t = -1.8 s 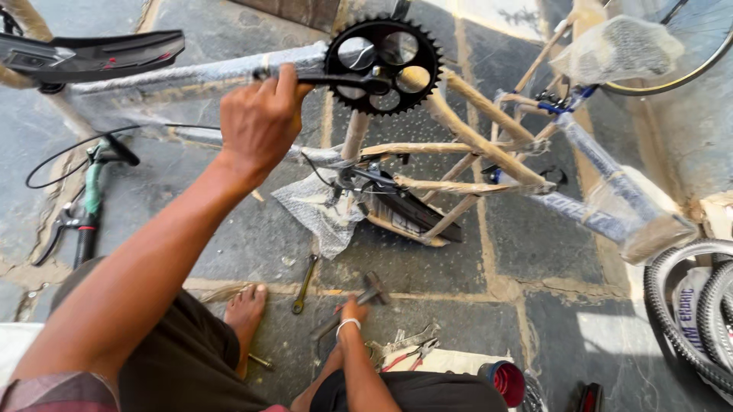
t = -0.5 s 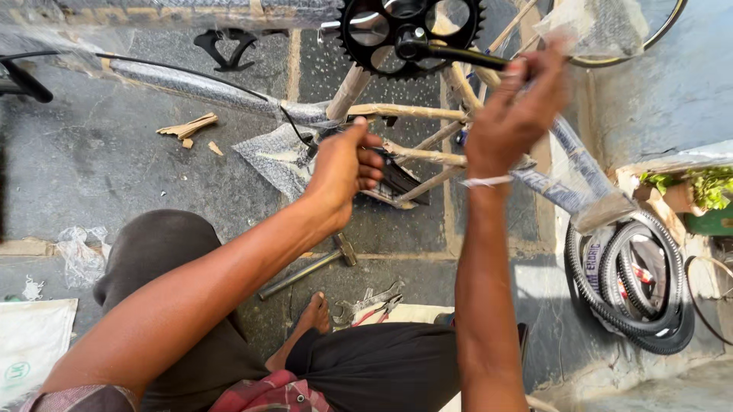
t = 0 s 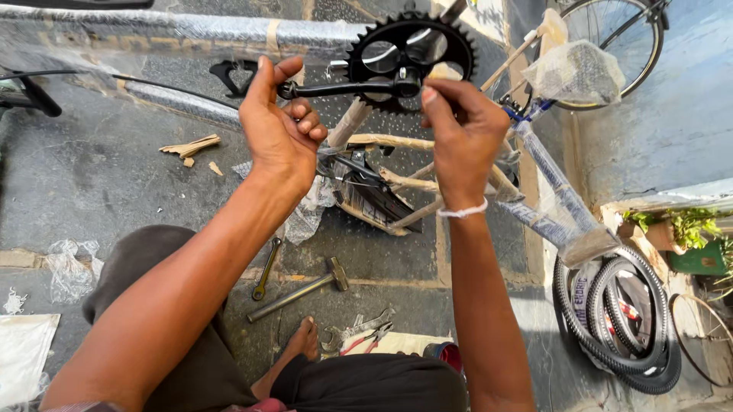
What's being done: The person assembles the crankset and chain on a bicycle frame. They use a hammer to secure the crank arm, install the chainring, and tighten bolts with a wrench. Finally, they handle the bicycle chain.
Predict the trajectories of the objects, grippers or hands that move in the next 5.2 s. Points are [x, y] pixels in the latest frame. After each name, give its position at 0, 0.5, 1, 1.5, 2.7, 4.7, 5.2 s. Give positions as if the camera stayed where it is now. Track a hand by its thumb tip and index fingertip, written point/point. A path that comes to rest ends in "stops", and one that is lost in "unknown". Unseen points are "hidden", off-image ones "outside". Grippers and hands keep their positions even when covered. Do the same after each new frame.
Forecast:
left hand: [264, 62]/[301, 68] [301, 110]/[317, 122] [329, 155]/[332, 148] [343, 144]/[348, 146] unknown
right hand: [428, 92]/[427, 84] [416, 79]/[414, 74] [411, 81]/[419, 79] [418, 67]/[420, 73] outside [403, 369]/[414, 365] [414, 380]/[418, 380]

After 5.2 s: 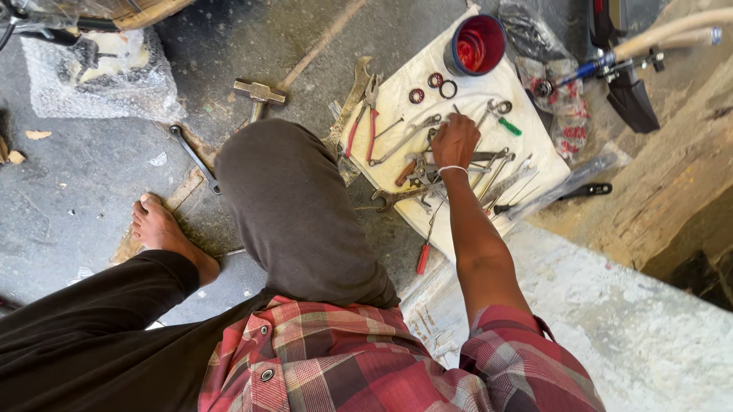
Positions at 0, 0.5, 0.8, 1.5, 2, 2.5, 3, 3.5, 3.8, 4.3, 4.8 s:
small silver open-end wrench: hidden hidden hidden [473, 31] [194, 194] hidden hidden hidden hidden hidden hidden
right hand: [439, 125]/[445, 120] [421, 138]/[423, 129] [421, 136]/[416, 124] [484, 1]/outside [199, 204]/[196, 189] unknown

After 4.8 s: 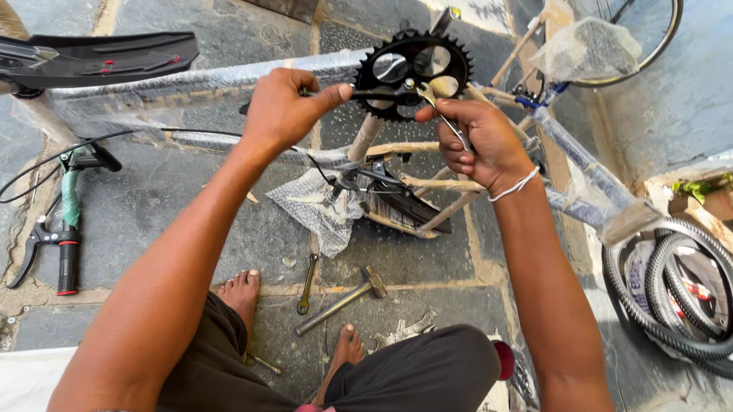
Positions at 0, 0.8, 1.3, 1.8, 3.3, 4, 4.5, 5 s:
black chainring with crank arm: [410, 78] [412, 87] [409, 79] [383, 87] [383, 87] [286, 168] [242, 173] [258, 189]
metal-handled hammer: [345, 300] [345, 300] [345, 300] [345, 300] [347, 261] [496, 230] [495, 218] [395, 187]
small silver open-end wrench: [446, 118] [423, 109] [416, 268] [417, 275] hidden [204, 295] stops
left hand: [349, 94]/[316, 113] [338, 84]/[319, 112] [309, 82]/[299, 80] [276, 135]/[270, 146] [212, 339]/[198, 332] [315, 212]/[288, 193] [203, 214]/[186, 228] [189, 243]/[196, 247]
right hand: [442, 101]/[422, 120] [439, 105]/[430, 122] [412, 257]/[402, 264] [409, 267]/[400, 273] [355, 278]/[367, 269] [503, 249]/[531, 254] [510, 237]/[529, 232] [409, 201]/[432, 208]

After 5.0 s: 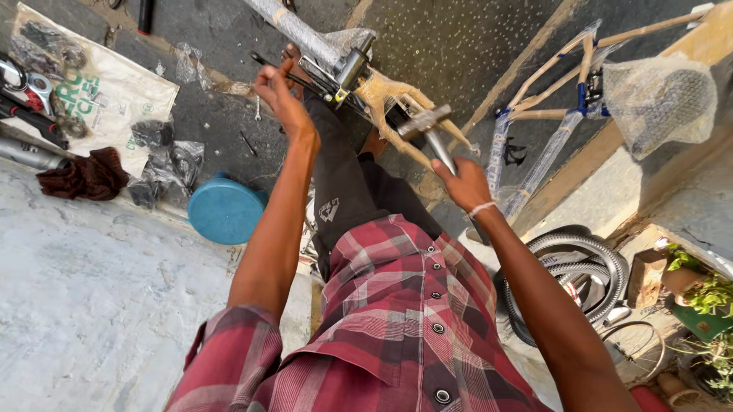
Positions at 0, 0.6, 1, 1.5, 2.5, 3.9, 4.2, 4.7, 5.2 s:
black chainring with crank arm: [330, 92] [342, 92] [348, 97] [352, 103] [339, 98] [355, 100] [358, 96] [345, 88] [340, 90]
metal-handled hammer: [438, 145] [413, 117] [414, 117] [417, 117] [414, 114] [412, 111] [412, 109] [433, 101] [419, 118]
left hand: [269, 75]/[274, 73] [301, 111]/[305, 102] [329, 129]/[341, 123] [332, 96]/[344, 106] [321, 98]/[312, 95] [335, 109]/[349, 119] [359, 112]/[345, 111] [343, 117]/[324, 89] [343, 113]/[331, 92]
right hand: [435, 164]/[449, 179] [415, 133]/[436, 140] [416, 135]/[436, 140] [419, 136]/[438, 141] [418, 132]/[434, 136] [417, 128]/[433, 135] [417, 128]/[432, 133] [437, 121]/[450, 126] [420, 138]/[435, 144]

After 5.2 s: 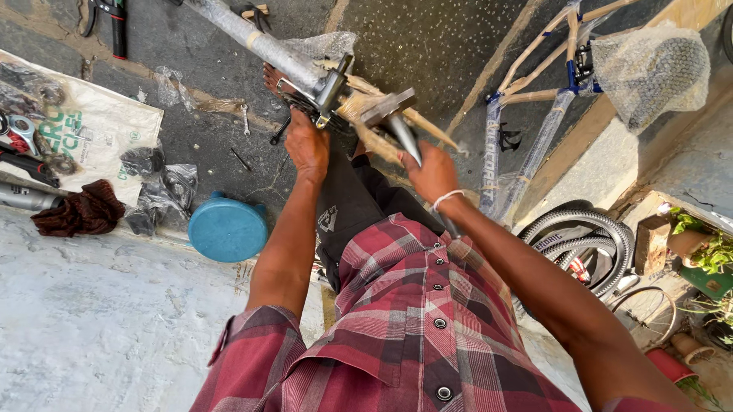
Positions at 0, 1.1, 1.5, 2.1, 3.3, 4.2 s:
black chainring with crank arm: [317, 112] [328, 113] [328, 117] [320, 127] [314, 117] [326, 115]
left hand: [326, 127]/[311, 108] [270, 125]/[294, 115] [318, 121]/[324, 120] [244, 99]/[272, 104] [248, 128]/[268, 111] [297, 138]/[306, 128]

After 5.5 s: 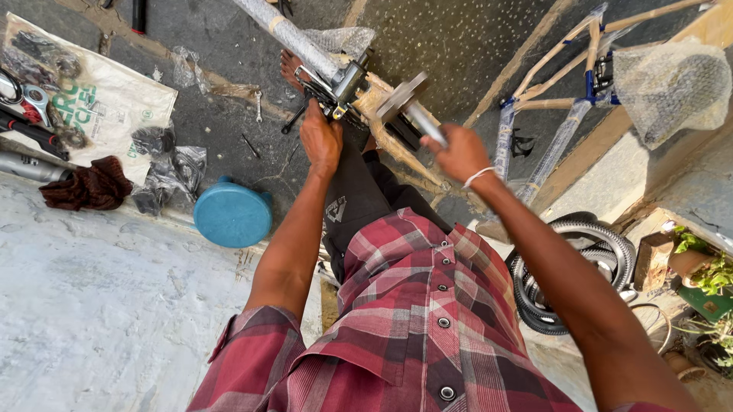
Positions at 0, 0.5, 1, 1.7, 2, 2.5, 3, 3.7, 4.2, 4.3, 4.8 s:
black chainring with crank arm: [331, 105] [338, 103] [297, 99] [296, 85] [290, 90] [291, 80] [288, 78] [307, 80] [312, 78] stops
metal-handled hammer: [420, 117] [416, 142] [464, 153] [475, 187] [436, 156] [365, 103] [366, 101] [371, 99] stops
left hand: [331, 124]/[320, 109] [335, 123]/[320, 106] [259, 120]/[253, 114] [260, 80]/[260, 80] [219, 87]/[235, 78] [232, 110]/[250, 92] [264, 79]/[251, 60] [274, 81]/[294, 82] [281, 79]/[283, 72] [298, 87]/[309, 87] [318, 100]/[311, 98]
right hand: [426, 138]/[440, 140] [426, 154]/[432, 158] [460, 173]/[475, 179] [473, 201]/[487, 207] [435, 178]/[449, 178] [376, 128]/[391, 124] [376, 126]/[391, 120] [381, 126]/[397, 122] stops

